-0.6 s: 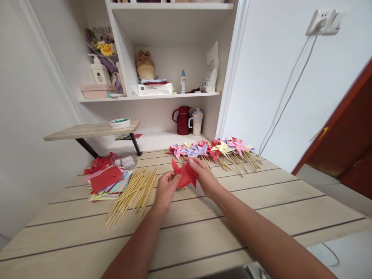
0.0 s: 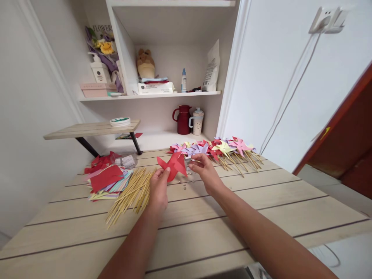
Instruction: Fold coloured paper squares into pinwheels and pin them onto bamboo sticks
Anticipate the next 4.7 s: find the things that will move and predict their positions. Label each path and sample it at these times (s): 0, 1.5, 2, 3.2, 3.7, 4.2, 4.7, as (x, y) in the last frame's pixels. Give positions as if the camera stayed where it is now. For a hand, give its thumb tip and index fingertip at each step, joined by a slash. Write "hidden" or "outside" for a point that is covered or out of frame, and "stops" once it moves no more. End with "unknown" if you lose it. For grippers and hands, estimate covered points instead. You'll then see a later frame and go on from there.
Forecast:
red paper pinwheel: (174, 166) (179, 167) (178, 170) (181, 173) (169, 170) (180, 175) (176, 172)
left hand: (171, 168)/(171, 169) (182, 170)/(182, 166) (176, 173)/(179, 174) (184, 171)/(182, 169) (170, 167)/(168, 171) (181, 172)/(180, 173) (178, 170)/(178, 172)
right hand: (189, 165)/(193, 160) (183, 173)/(188, 176) (187, 171)/(183, 156) (183, 173)/(188, 173) (189, 169)/(188, 170) (184, 175)/(180, 171) (185, 176)/(181, 174)

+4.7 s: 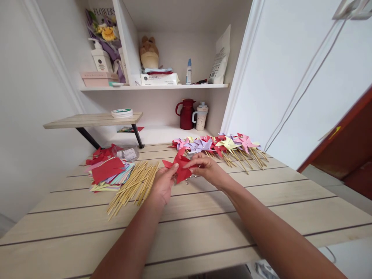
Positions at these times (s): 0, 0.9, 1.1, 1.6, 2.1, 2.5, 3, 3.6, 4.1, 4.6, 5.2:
red paper pinwheel: (179, 166) (184, 166) (185, 166) (183, 164) (187, 168) (188, 169) (188, 166) (179, 162) stops
left hand: (182, 164)/(181, 165) (186, 166)/(185, 167) (187, 167)/(186, 167) (181, 164)/(181, 164) (185, 168)/(187, 170) (183, 162)/(175, 153) (190, 166)/(186, 161) (179, 161)/(177, 161) (177, 161)/(177, 163) (182, 163)/(182, 164) (182, 164)/(181, 165)
right hand: (188, 170)/(184, 168) (188, 171)/(191, 173) (189, 171)/(192, 173) (191, 161)/(193, 153) (188, 169)/(187, 169) (188, 169)/(189, 169) (189, 166)/(191, 167) (191, 159)/(189, 154) (185, 175)/(175, 168) (181, 170)/(180, 169) (188, 161)/(188, 161)

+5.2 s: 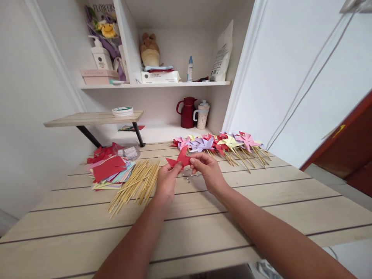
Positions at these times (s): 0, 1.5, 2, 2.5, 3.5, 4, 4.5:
right hand: (190, 160)/(189, 159) (185, 166)/(189, 169) (185, 165)/(188, 168) (190, 159)/(189, 162) (183, 170)/(180, 169) (185, 164)/(186, 166) (188, 162)/(191, 166)

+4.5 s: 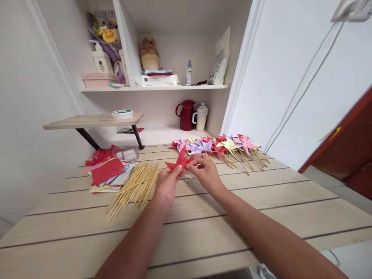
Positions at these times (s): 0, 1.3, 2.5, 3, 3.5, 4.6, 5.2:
red paper pinwheel: (181, 164) (185, 166) (188, 163) (186, 164) (183, 166) (178, 165) (170, 163)
left hand: (185, 165)/(182, 166) (185, 167)/(184, 167) (177, 159)/(181, 160) (193, 169)/(189, 165) (185, 165)/(184, 164) (179, 164)/(179, 164) (171, 162)/(169, 164)
right hand: (187, 165)/(190, 169) (187, 165)/(185, 161) (192, 167)/(192, 166) (189, 169)/(192, 170) (186, 168)/(189, 169) (187, 174)/(185, 158) (195, 156)/(192, 157)

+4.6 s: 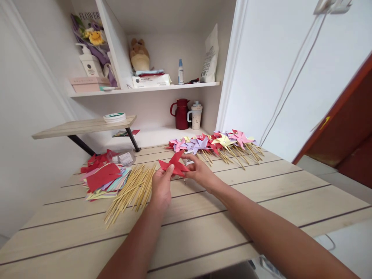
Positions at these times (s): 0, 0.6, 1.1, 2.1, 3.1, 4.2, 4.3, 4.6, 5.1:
red paper pinwheel: (174, 166) (166, 164) (170, 164) (166, 165) (176, 169) (179, 168) (178, 168) (175, 166) (178, 167)
left hand: (175, 164)/(175, 164) (166, 163)/(165, 165) (171, 164)/(170, 165) (165, 161)/(165, 162) (179, 165)/(180, 165) (182, 166)/(181, 165) (182, 165)/(181, 164) (177, 164)/(177, 163) (181, 164)/(180, 164)
right hand: (184, 174)/(180, 158) (190, 156)/(187, 157) (178, 176)/(177, 175) (187, 166)/(179, 164) (178, 172)/(181, 174) (182, 168)/(186, 171) (182, 169)/(186, 171) (182, 164)/(183, 158) (180, 169)/(183, 169)

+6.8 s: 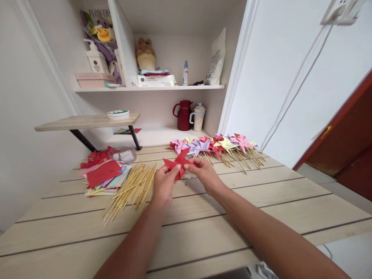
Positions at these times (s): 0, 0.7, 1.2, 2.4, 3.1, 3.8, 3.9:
red paper pinwheel: (180, 164) (166, 164) (167, 165) (169, 165) stops
left hand: (182, 165)/(180, 163) (168, 165)/(166, 165) (169, 165)/(167, 166) (170, 166)/(169, 167) stops
right hand: (185, 164)/(187, 166) (195, 171)/(197, 171) (194, 173)/(193, 174) (190, 170)/(186, 172) (195, 173)/(192, 175) (191, 174)/(188, 175) (191, 174)/(188, 175)

